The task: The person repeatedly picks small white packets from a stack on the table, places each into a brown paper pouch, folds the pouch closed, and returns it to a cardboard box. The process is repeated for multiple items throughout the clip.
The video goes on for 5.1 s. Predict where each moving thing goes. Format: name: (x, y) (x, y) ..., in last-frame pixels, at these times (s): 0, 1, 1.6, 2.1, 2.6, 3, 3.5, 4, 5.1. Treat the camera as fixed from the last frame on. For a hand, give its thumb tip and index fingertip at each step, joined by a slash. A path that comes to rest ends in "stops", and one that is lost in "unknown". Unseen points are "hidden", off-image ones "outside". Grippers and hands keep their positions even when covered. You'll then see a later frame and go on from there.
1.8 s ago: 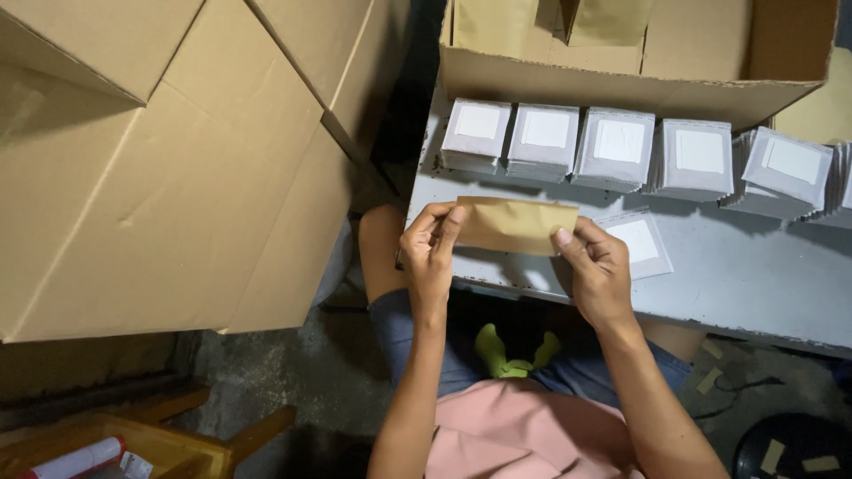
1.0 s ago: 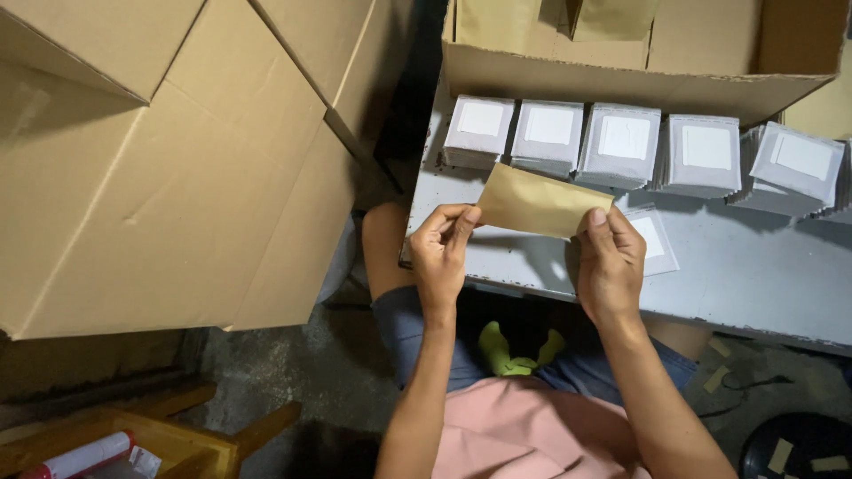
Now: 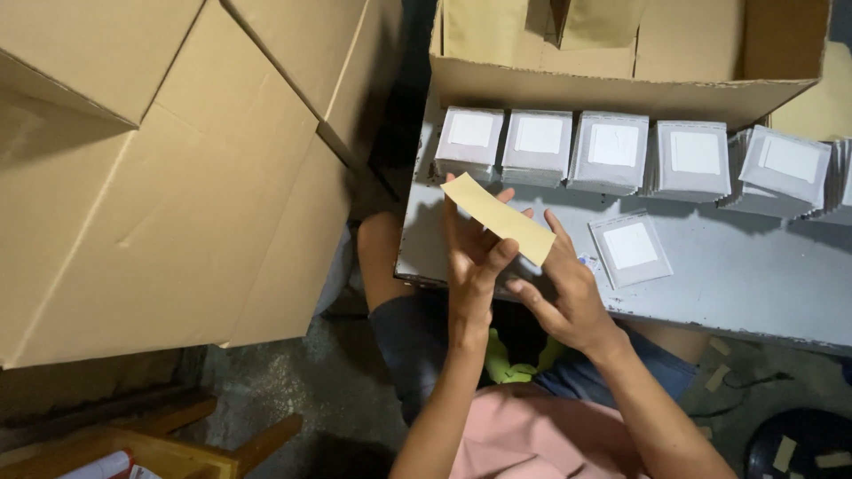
brown paper pouch: (498, 218) (467, 210) (467, 212) (480, 216) (486, 218) (497, 223) (503, 225) (509, 227) (558, 238)
small white packet: (630, 247) (626, 247) (596, 238) (565, 238) (564, 240) (569, 248) (564, 252) hidden hidden
left hand: (519, 244)/(448, 179) (477, 218)/(431, 192) (481, 219)/(427, 196) (497, 223)/(430, 195) (509, 228)/(436, 196) (528, 238)/(445, 200) (533, 239)/(451, 200) (531, 240)/(456, 199) (545, 249)/(537, 242)
right hand: (512, 279)/(515, 234) (616, 268)/(670, 228) (591, 253)/(613, 235) (558, 246)/(565, 241) (563, 244)/(566, 240) (557, 251)/(573, 242) (563, 249)/(576, 246) (569, 261)/(572, 230) (562, 250)/(570, 246)

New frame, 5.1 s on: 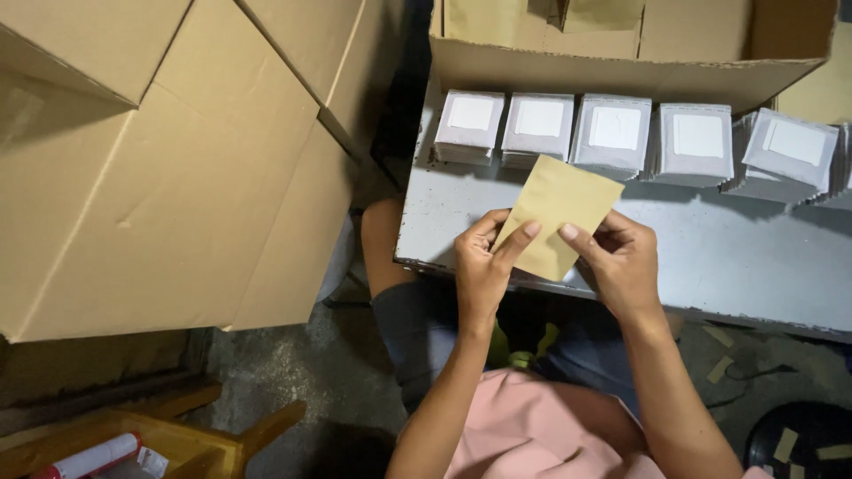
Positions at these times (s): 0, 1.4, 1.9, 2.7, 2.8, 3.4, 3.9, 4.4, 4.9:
brown paper pouch: (556, 217) (658, 87) outside outside outside outside outside stops
brown paper pouch: (821, 90) (821, 90) (821, 90) (821, 90) (821, 90) (821, 90) (821, 90) (821, 90) outside
left hand: (543, 227)/(535, 220) (577, 98)/(575, 81) outside outside outside outside outside (494, 153)/(500, 134) (461, 182)/(469, 165)
right hand: (561, 230)/(569, 226) (660, 107)/(699, 111) outside outside outside outside outside (836, 52)/outside outside

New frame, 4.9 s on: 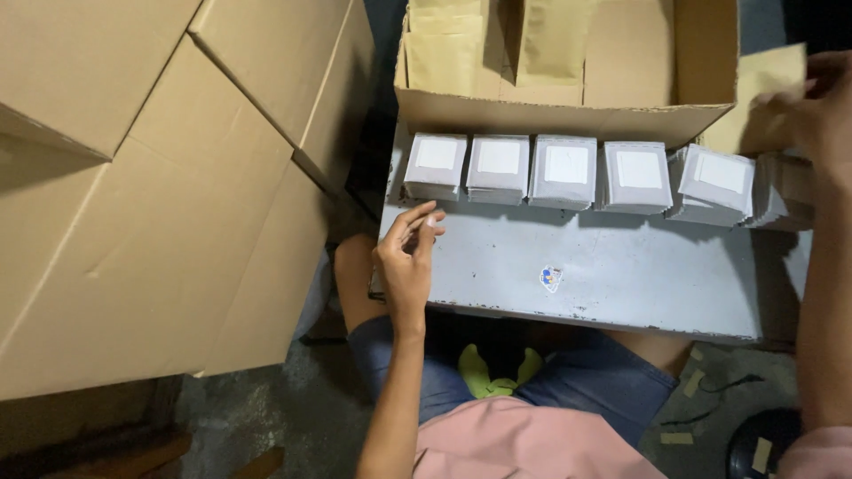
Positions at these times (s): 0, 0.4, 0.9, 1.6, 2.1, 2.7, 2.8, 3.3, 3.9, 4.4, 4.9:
brown paper pouch: (765, 96) (792, 56) (483, 227) (485, 259) (474, 234) (469, 236) (471, 249) (470, 245) stops
left hand: (427, 223)/(434, 207) (442, 222)/(442, 208) (459, 241)/(458, 247) (459, 253)/(448, 262) (444, 233)/(441, 247) (423, 224)/(432, 237) (411, 219)/(436, 219) (430, 238)/(414, 206) (428, 233)/(412, 206) (434, 236)/(427, 224) (433, 236)/(432, 232)
right hand: (771, 96)/(804, 66) (813, 129)/(835, 114) (496, 248)/(509, 225) (525, 252)/(529, 258) (526, 242)/(550, 227) (513, 252)/(531, 228) (517, 256)/(524, 247) (552, 242)/(554, 230) (522, 253)/(544, 225) (515, 253)/(532, 230) (520, 246)/(527, 239)

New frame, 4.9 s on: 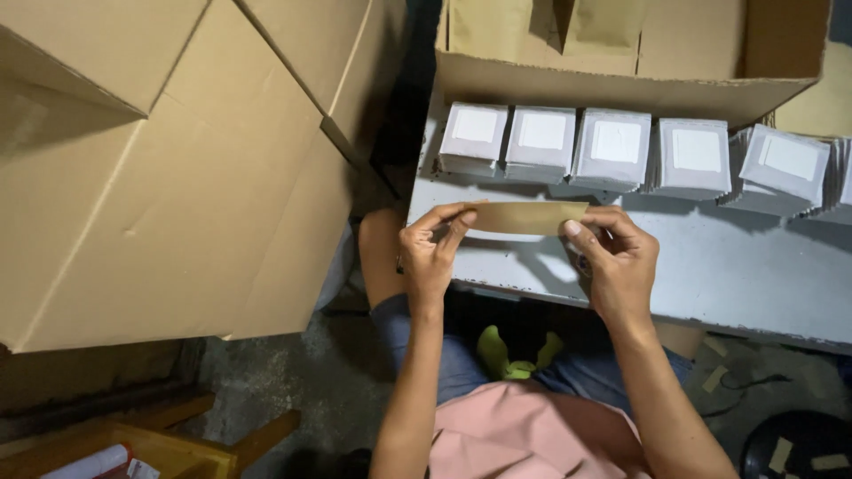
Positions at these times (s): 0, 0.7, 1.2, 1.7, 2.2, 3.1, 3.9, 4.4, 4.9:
brown paper pouch: (526, 218) (526, 222) (535, 217) (528, 211) (444, 219) (425, 220) (466, 209) (468, 213) (487, 225)
small white packet: (475, 129) (475, 129) (475, 129) (475, 129) (475, 129) (475, 127) (548, 219) (545, 227) hidden
left hand: (476, 212)/(474, 207) (473, 209)/(478, 209) (476, 212)/(482, 206) (459, 217)/(427, 173) (453, 220)/(398, 191) (405, 203)/(379, 204) (438, 190)/(427, 199) (468, 195)/(422, 202) (471, 203)/(443, 206)
right hand: (565, 226)/(574, 220) (557, 239)/(554, 231) (577, 221)/(561, 231) (543, 261)/(550, 226) (496, 266)/(492, 233) (503, 128)/(491, 108) (535, 216)/(553, 211) (535, 220)/(538, 207) (541, 248)/(568, 198)

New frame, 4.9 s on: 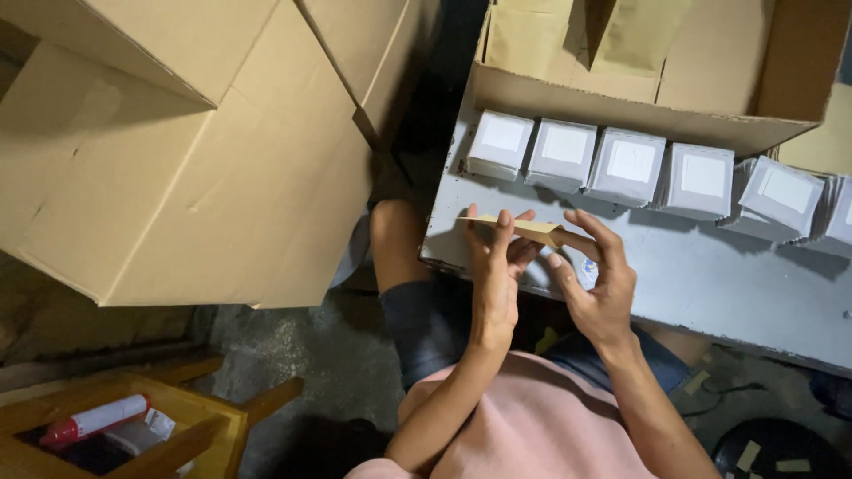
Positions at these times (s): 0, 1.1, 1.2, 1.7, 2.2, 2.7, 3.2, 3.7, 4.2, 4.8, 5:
brown paper pouch: (511, 228) (528, 212) (527, 214) (545, 245) (574, 235) (568, 259) (571, 254) (584, 254) (735, 107) (665, 19) (653, 26)
left hand: (500, 208)/(471, 205) (498, 206)/(504, 204) (494, 206)/(499, 204) (520, 209)/(524, 212) (551, 223)/(561, 216) (564, 219)/(562, 224) (557, 254)/(547, 238) (556, 289)/(549, 269) (599, 151)/(600, 130) (635, 5)/outside (631, 7)/outside
right hand: (557, 252)/(586, 212) (546, 243)/(550, 245) (547, 243)/(551, 253) (590, 230)/(568, 216) (600, 227)/(629, 189) (576, 225)/(575, 240) (612, 214)/(589, 238) (626, 217)/(603, 229) (742, 117)/(783, 114) (683, 16)/(717, 9) (669, 23)/outside

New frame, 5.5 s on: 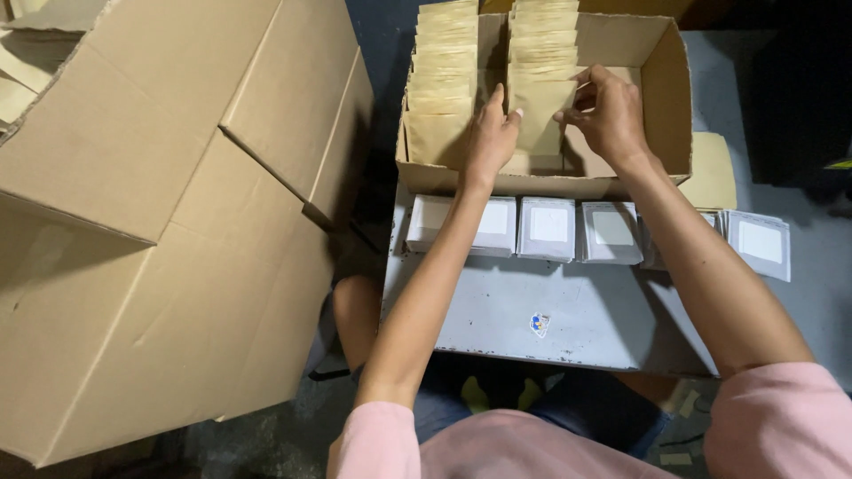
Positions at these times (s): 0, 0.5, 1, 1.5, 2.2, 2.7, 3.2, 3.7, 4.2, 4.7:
brown paper pouch: (542, 117) (540, 118) (541, 110) (539, 112) (541, 96) (535, 95) (535, 100) (545, 105) stops
brown paper pouch: (712, 170) (712, 170) (712, 170) (712, 170) (712, 170) (712, 170) (712, 170) (712, 170) (713, 171) (727, 149)
left hand: (518, 109)/(499, 83) (516, 113)/(505, 89) (513, 110)/(505, 78) (515, 117)/(498, 81) (518, 113)/(504, 76) (520, 113)/(505, 76) (517, 115)/(505, 72) (532, 110)/(515, 60) (466, 198)/(470, 181) (438, 264)/(441, 247)
right hand: (553, 118)/(574, 86) (549, 129)/(582, 85) (551, 121)/(581, 78) (545, 122)/(569, 94) (538, 140)/(528, 146) (536, 121)/(521, 118) (532, 124)/(520, 111) (668, 91)/(668, 75) (699, 181)/(746, 164) (739, 165)/(763, 154)

